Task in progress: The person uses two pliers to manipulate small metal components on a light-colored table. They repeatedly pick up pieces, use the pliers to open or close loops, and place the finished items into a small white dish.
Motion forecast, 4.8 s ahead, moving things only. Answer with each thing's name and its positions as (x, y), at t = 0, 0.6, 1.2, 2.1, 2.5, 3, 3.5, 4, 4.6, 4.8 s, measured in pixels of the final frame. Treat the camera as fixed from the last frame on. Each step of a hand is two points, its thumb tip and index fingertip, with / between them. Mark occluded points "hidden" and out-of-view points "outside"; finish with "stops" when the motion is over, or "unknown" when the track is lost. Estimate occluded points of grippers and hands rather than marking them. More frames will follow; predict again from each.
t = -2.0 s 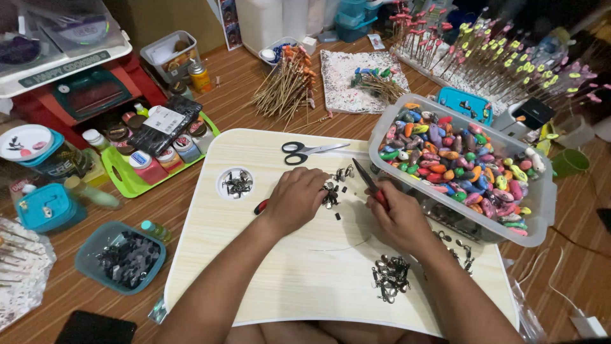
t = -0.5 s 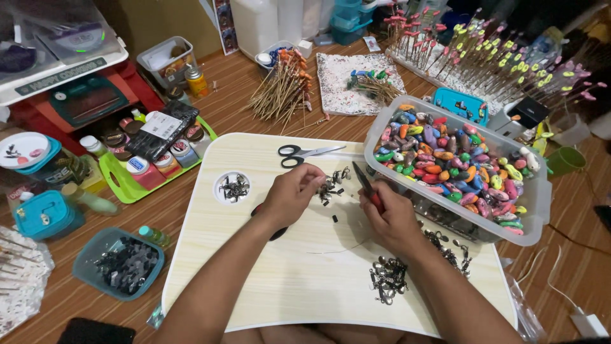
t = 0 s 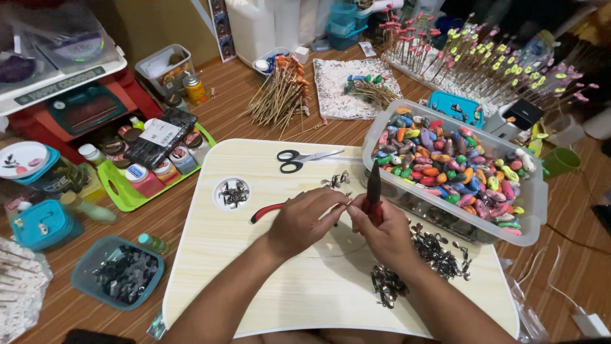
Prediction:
red-handled long-nose pliers: (374, 196) (378, 194) (378, 214) (377, 219) (370, 206) (368, 218) (360, 223) (354, 225) stops
small pliers with curved red and black handles: (271, 210) (288, 210) (298, 196) (306, 205) (295, 204) (286, 211) (286, 212) (279, 214) (267, 214) (264, 209)
small metal hook and spinner piece: (348, 202) (354, 196) (349, 204) (345, 205) (337, 205) (322, 216) (325, 221) (318, 221) (315, 215) (308, 211)
left hand: (342, 205)/(346, 200) (298, 226)/(275, 197) (296, 207)/(310, 206) (315, 215)/(314, 216) (312, 205)/(302, 210) (303, 214)/(287, 213) (304, 217)/(289, 213) (297, 216)/(282, 215) (299, 209)/(279, 211) (297, 203)/(277, 205)
right hand: (352, 210)/(352, 207) (358, 197)/(359, 198) (355, 210)/(358, 213) (352, 211)/(351, 215) (345, 210)/(349, 206) (377, 229)/(376, 221) (372, 232)/(366, 227) (363, 237)/(358, 228) (362, 231)/(350, 217) (354, 242)/(337, 214)

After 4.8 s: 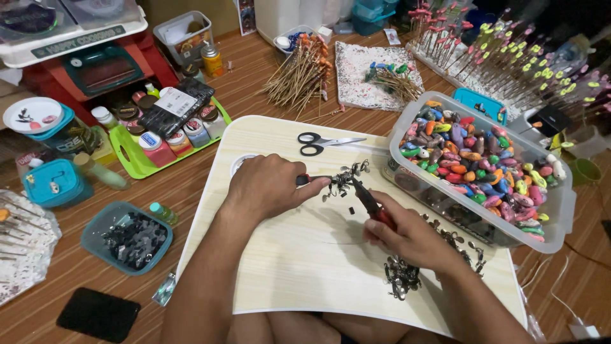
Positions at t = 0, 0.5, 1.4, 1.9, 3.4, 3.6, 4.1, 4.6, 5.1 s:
red-handled long-nose pliers: (372, 207) (352, 227) (353, 222) (356, 229) (356, 221) (366, 225) (383, 204) (405, 186) (401, 186)
small pliers with curved red and black handles: (304, 180) (302, 173) (312, 175) (306, 170) (322, 175) (316, 174) (323, 183) (313, 186) (299, 181)
small metal hook and spinner piece: (329, 190) (333, 183) (337, 183) (338, 182) (348, 182) (343, 183) (353, 193) (372, 195) (367, 198)
left hand: (320, 181)/(297, 182) (324, 176)/(295, 180) (331, 178)/(296, 184) (329, 172)/(293, 181) (342, 178)/(312, 183) (338, 175)/(306, 183) (340, 184)/(314, 195) (315, 198)/(298, 187) (361, 187)/(363, 184)
right hand: (372, 227)/(356, 197) (354, 236)/(347, 191) (350, 242)/(343, 189) (356, 239)/(351, 191) (349, 232)/(360, 182) (356, 243)/(346, 215) (359, 202)/(360, 197) (388, 188)/(383, 189) (383, 190)/(378, 192)

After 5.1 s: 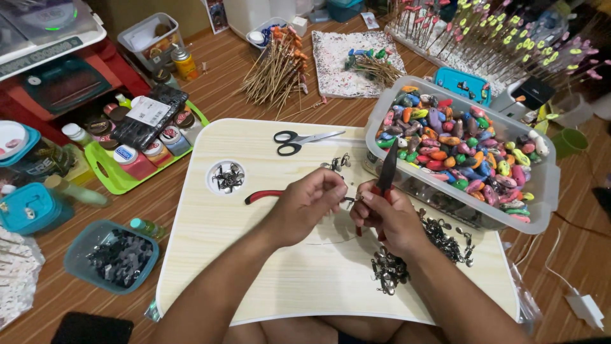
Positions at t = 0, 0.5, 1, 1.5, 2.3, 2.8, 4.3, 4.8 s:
red-handled long-nose pliers: (384, 184) (379, 200) (378, 205) (374, 208) (362, 209) (383, 190) (383, 175) (371, 185)
small metal hook and spinner piece: (349, 201) (333, 182) (341, 187) (340, 192) (309, 183) hidden hidden hidden
left hand: (340, 191)/(343, 187) (333, 195)/(339, 172) (338, 199)/(350, 181) (334, 201)/(350, 186) (299, 192)/(318, 179) (232, 177)/(231, 155) (334, 160)/(326, 163) (331, 174)/(334, 174)
right hand: (365, 190)/(361, 193) (376, 216)/(374, 194) (383, 218)/(369, 199) (379, 221)/(366, 203) (368, 222)/(355, 200) (379, 205)/(371, 192) (370, 186)/(367, 172) (350, 200)/(354, 182)

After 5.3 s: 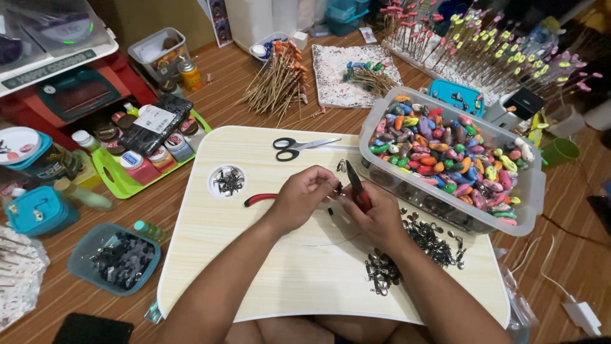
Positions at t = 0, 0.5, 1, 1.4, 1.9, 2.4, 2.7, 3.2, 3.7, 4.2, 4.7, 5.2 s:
red-handled long-nose pliers: (358, 190) (367, 183) (360, 185) (361, 185) (363, 184) (368, 182) (369, 181) (368, 181) (372, 180) (367, 183) (364, 193) (378, 187)
small pliers with curved red and black handles: (264, 197) (264, 197) (264, 197) (264, 197) (264, 197) (264, 197) (264, 197) (264, 197) (264, 197) (264, 197) (264, 197) (282, 200)
small metal hook and spinner piece: (337, 190) (339, 189) (336, 189) (337, 191) (338, 192) (345, 189) (344, 192) (344, 193) (347, 184) (344, 190) (346, 191) (353, 187)
left hand: (334, 185)/(338, 182) (336, 181)/(338, 181) (332, 176)/(336, 177) (338, 180)/(339, 181) (337, 182)/(339, 184) (342, 200)/(341, 182) (341, 201)/(339, 183) (334, 191)/(339, 188) (334, 192)/(339, 188) (339, 191)/(342, 183) (340, 196)/(341, 194) (285, 216)/(270, 189)
right hand: (340, 202)/(345, 192) (348, 200)/(349, 193) (342, 206)/(344, 195) (347, 199)/(346, 197) (347, 199)/(347, 197) (352, 194)/(352, 190) (352, 196)/(353, 189) (349, 197)/(352, 188) (356, 192)/(357, 182) (353, 195)/(355, 187) (344, 197)/(352, 197) (356, 189)/(358, 192)

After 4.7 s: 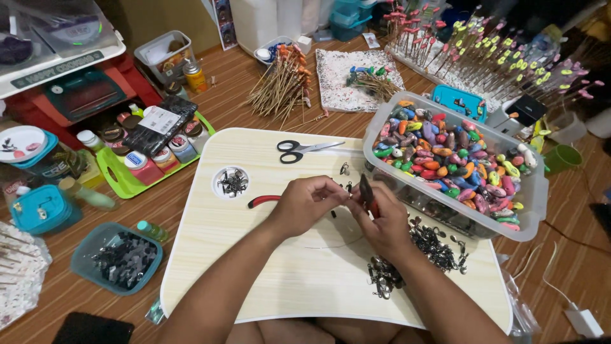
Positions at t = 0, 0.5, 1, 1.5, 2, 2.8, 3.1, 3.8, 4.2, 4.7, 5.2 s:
red-handled long-nose pliers: (368, 197) (382, 191) (379, 200) (380, 203) (361, 194) (333, 228) (337, 227) (343, 223) (337, 230) stops
small pliers with curved red and black handles: (267, 199) (286, 202) (323, 198) (319, 201) (297, 188) (287, 191) (291, 190) (299, 188) (291, 185) stops
small metal hook and spinner piece: (349, 194) (356, 190) (350, 199) (347, 199) (328, 186) (319, 189) (323, 188) (331, 186) (319, 189) stops
left hand: (344, 200)/(345, 197) (289, 219)/(273, 191) (316, 206)/(325, 209) (320, 211)/(320, 204) (309, 186)/(293, 192) (308, 189)/(287, 198) (311, 189)/(289, 198) (320, 186)/(296, 191) (312, 183)/(287, 185) stops
right hand: (347, 200)/(355, 200) (359, 193)/(361, 195) (352, 204)/(354, 209) (352, 206)/(355, 209) (356, 211)/(350, 196) (330, 239)/(327, 193) (336, 236)/(334, 192) (343, 230)/(337, 192) (335, 249)/(332, 195) (337, 239)/(324, 200) (339, 238)/(328, 199)

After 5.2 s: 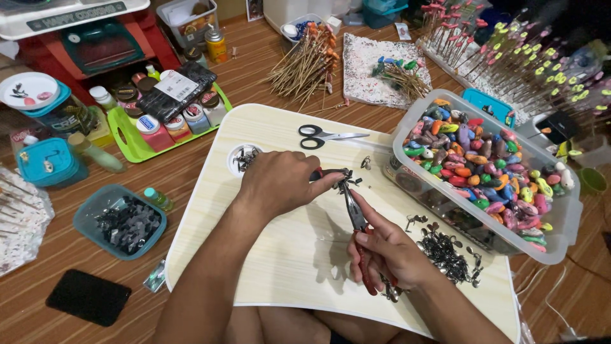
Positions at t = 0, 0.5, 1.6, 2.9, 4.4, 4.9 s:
red-handled long-nose pliers: (361, 228) (364, 226) (390, 206) (399, 200) (361, 222) (363, 230)
small pliers with curved red and black handles: (317, 175) (323, 174) (329, 185) (277, 178) stops
small metal hook and spinner piece: (344, 183) (346, 183) (361, 195) (366, 194) (355, 184) (352, 194)
left hand: (339, 176)/(310, 174) (342, 177)/(313, 175) (351, 186)/(325, 192) (364, 181)/(363, 181) (351, 173)/(355, 172) (353, 181)/(358, 182)
right hand: (360, 233)/(351, 192) (355, 240)/(351, 186) (365, 203)/(366, 201) (370, 205)/(372, 200) (359, 233)/(341, 232) (362, 241)/(347, 249)

